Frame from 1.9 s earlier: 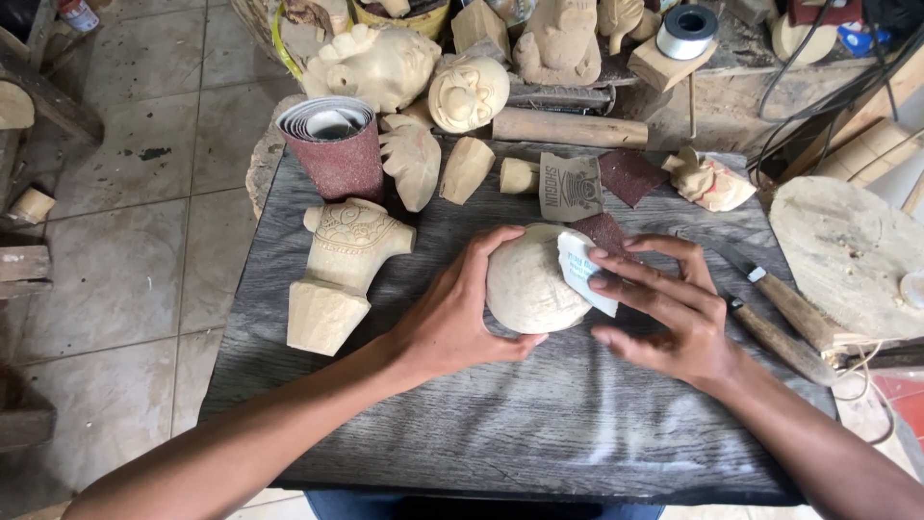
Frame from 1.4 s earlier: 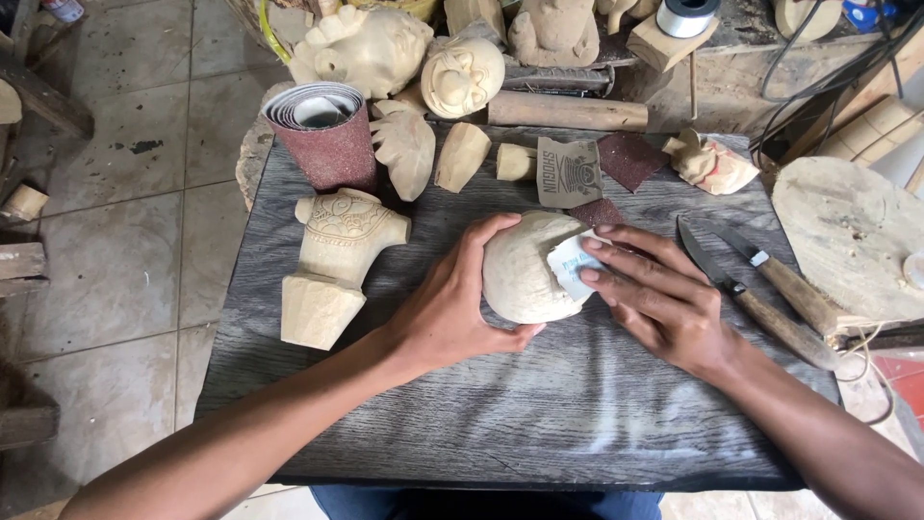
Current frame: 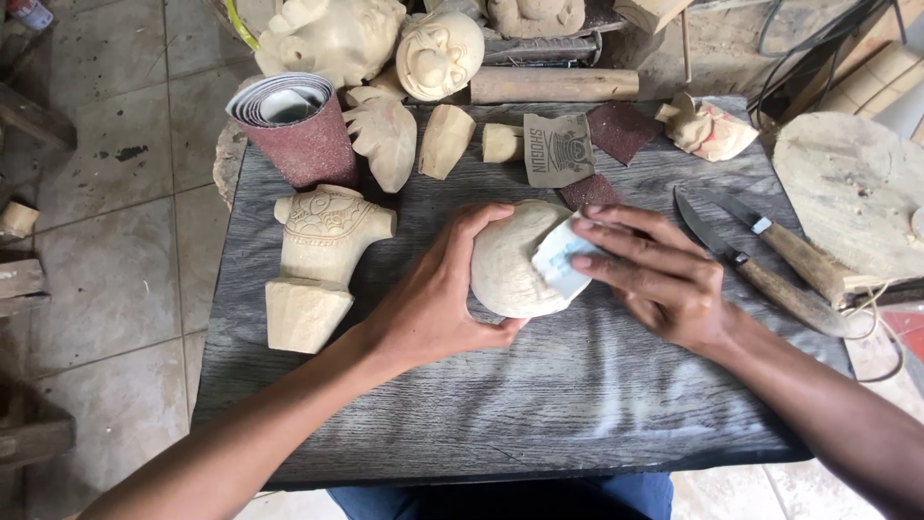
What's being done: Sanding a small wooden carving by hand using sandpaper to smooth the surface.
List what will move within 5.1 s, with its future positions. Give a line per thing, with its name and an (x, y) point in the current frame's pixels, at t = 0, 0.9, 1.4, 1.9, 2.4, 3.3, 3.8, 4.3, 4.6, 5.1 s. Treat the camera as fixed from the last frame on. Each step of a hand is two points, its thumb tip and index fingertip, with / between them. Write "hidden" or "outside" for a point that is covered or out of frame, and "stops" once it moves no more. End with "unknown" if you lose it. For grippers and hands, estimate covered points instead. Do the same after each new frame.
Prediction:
rounded pale wooden head carving: (523, 260) (517, 244) stops
white-backed sandpaper piece with blue print: (566, 257) (564, 242) (573, 233) (540, 221) (564, 205) (560, 243) (570, 217) (574, 209) (565, 238) (576, 209)
left hand: (513, 326)/(507, 205) (518, 315)/(489, 208) (525, 321)/(487, 215) (524, 314)/(479, 213) (523, 316)/(484, 213) (515, 309)/(483, 204) (512, 311)/(483, 205) (514, 307)/(479, 195) stops
right hand: (602, 265)/(574, 265) (589, 273)/(580, 258) (604, 258)/(586, 244) (614, 245)/(558, 221) (604, 230)/(581, 216) (595, 258)/(567, 262) (615, 237)/(584, 237) (615, 231)/(586, 227) (608, 259)/(582, 257) (608, 231)/(589, 230)

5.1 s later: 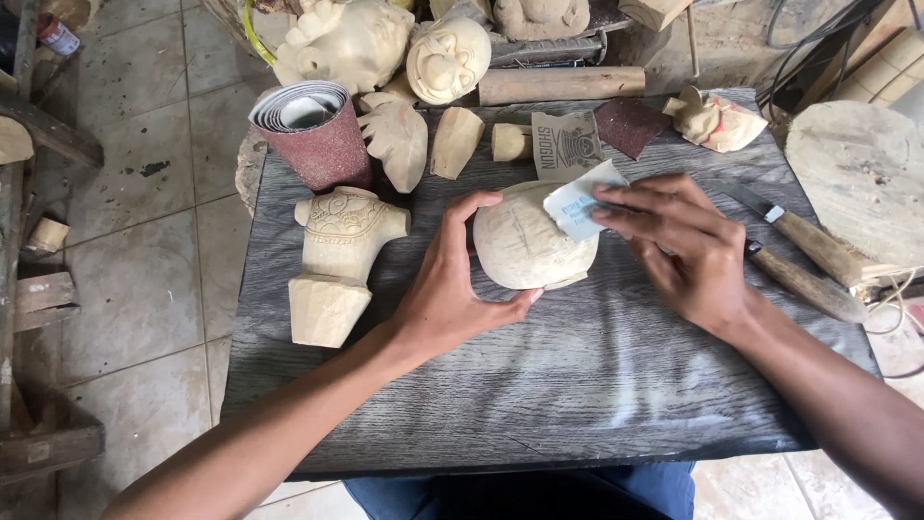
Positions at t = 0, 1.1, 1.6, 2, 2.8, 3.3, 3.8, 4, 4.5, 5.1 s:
white-backed sandpaper piece with blue print: (585, 201) (582, 213) (569, 241) (584, 205) (573, 237) (576, 227) (584, 212) (571, 240) (569, 241) (574, 232)
right hand: (618, 221)/(598, 221) (625, 229)/(605, 233) (609, 255)/(592, 258) (620, 229)/(604, 223) (607, 259)/(595, 254) (611, 248)/(597, 245) (627, 229)/(605, 232) (608, 261)/(594, 258) (602, 266)/(591, 260) (607, 253)/(593, 251)

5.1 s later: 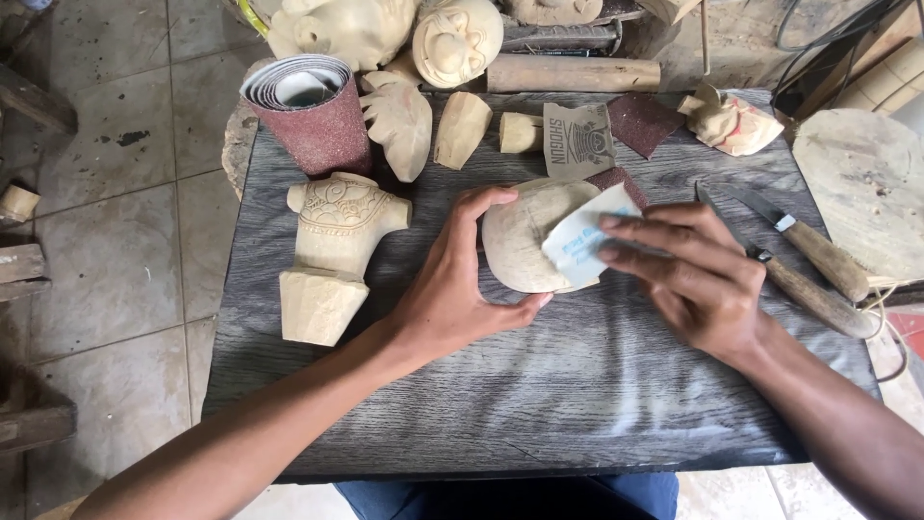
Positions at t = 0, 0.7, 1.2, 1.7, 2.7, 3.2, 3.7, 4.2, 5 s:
rounded pale wooden head carving: (540, 235) (545, 237) (550, 245) (559, 254) (558, 246) (549, 241) stops
white-backed sandpaper piece with blue print: (589, 235) (599, 214) (594, 240) (598, 232) (607, 208) (597, 227) (602, 214) (595, 224) (596, 225)
left hand: (546, 302)/(503, 193) (546, 302)/(508, 196) (543, 317)/(522, 208) (545, 321)/(534, 211) (543, 316)/(524, 208) (548, 311)/(513, 199) (548, 309)/(514, 199) (547, 308)/(508, 195) (548, 304)/(508, 193)
right hand: (622, 259)/(609, 257) (629, 239)/(616, 237) (632, 256)/(616, 257) (640, 247)/(620, 252) (638, 241)/(626, 233) (627, 256)/(617, 251) (641, 234)/(620, 238) (640, 240)/(613, 248) (632, 249)/(614, 247)

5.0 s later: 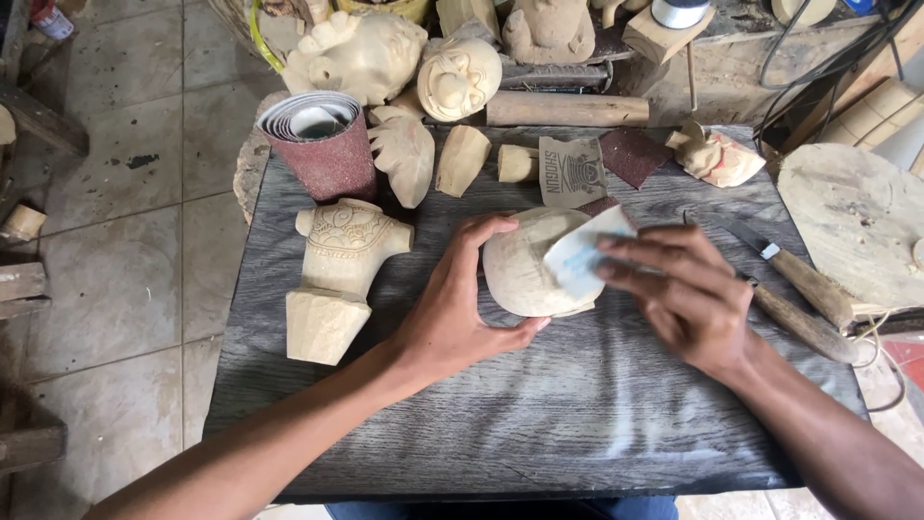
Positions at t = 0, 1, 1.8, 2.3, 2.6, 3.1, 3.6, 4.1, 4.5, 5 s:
rounded pale wooden head carving: (541, 263) (544, 264) (540, 263) (534, 258) (532, 250) (530, 245) (536, 247) stops
white-backed sandpaper piece with blue print: (588, 251) (586, 249) (585, 260) (579, 272) (601, 238) (596, 236) (604, 226) (605, 224) (594, 242) (596, 242)
left hand: (543, 326)/(505, 221) (541, 331)/(507, 223) (542, 329)/(506, 223) (541, 319)/(500, 217) (538, 315)/(492, 215) (537, 307)/(493, 210) (532, 317)/(502, 214) (537, 317)/(504, 217) stops
right hand: (622, 275)/(605, 272) (626, 269)/(605, 268) (608, 291)/(602, 280) (613, 315)/(598, 291) (613, 279)/(612, 266) (607, 272)/(608, 259) (615, 260)/(615, 248) (619, 256)/(617, 246) (614, 281)/(611, 269) (620, 285)/(616, 274)

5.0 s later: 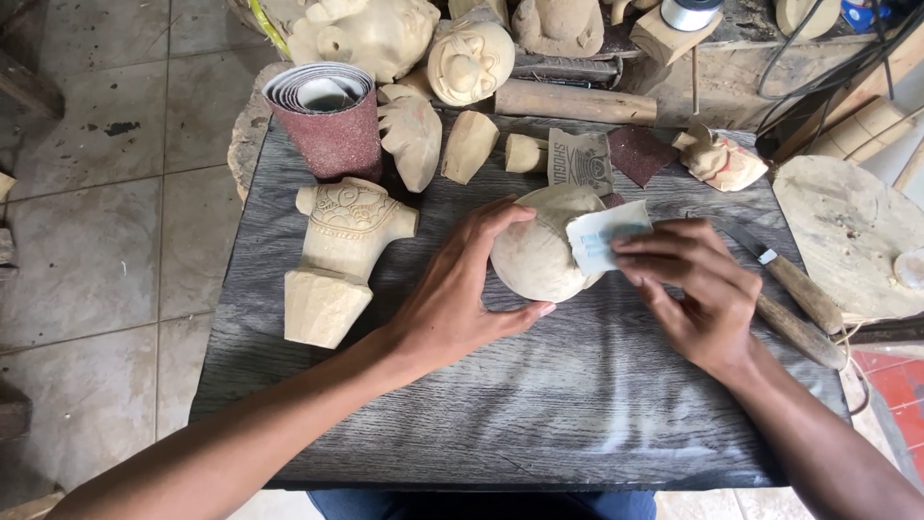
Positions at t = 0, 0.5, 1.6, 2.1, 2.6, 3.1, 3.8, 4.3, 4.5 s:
rounded pale wooden head carving: (549, 243) (549, 242) (551, 254) (553, 255) stops
white-backed sandpaper piece with blue print: (608, 237) (611, 230) (611, 255) (612, 251) (609, 250) (612, 242) (594, 281) (591, 283) (610, 241)
left hand: (547, 316)/(525, 214) (550, 319)/(523, 209) (548, 331)/(520, 201) stops
right hand: (629, 282)/(626, 270) (621, 265)/(626, 256) (617, 294)/(604, 264) (618, 288)/(607, 256) (617, 284)/(602, 256) (620, 275)/(610, 244) (606, 322)/(589, 292) (602, 324)/(587, 294) (615, 276)/(607, 244)

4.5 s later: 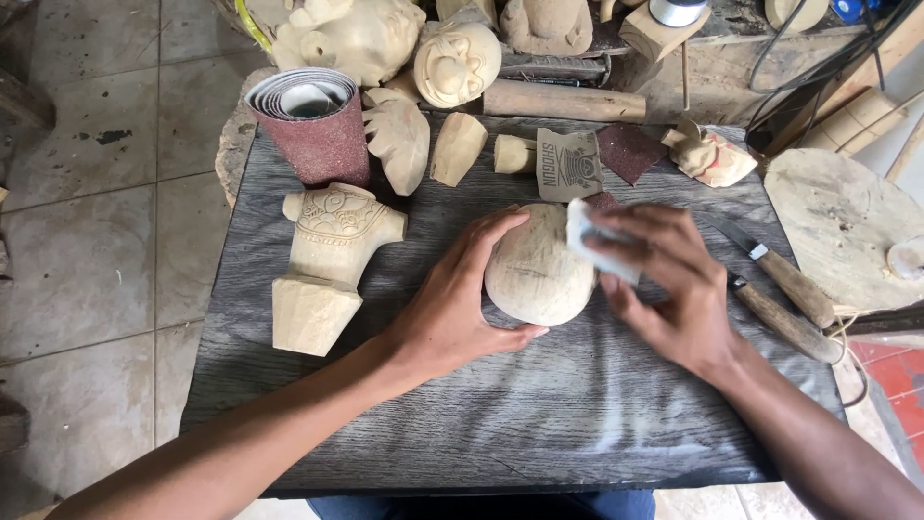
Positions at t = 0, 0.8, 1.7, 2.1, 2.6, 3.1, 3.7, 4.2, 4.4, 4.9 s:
white-backed sandpaper piece with blue print: (598, 241) (588, 264) (597, 253) (583, 284) (584, 279) (598, 251) (598, 253) (601, 243) (582, 279) (591, 260)
right hand: (603, 277)/(594, 244) (598, 303)/(582, 273) (607, 291)/(594, 259) (595, 323)/(581, 297) (594, 322)/(582, 293) (607, 287)/(593, 258) (608, 293)/(595, 264) (608, 275)/(595, 248) (598, 319)/(584, 291) (599, 300)/(590, 271)

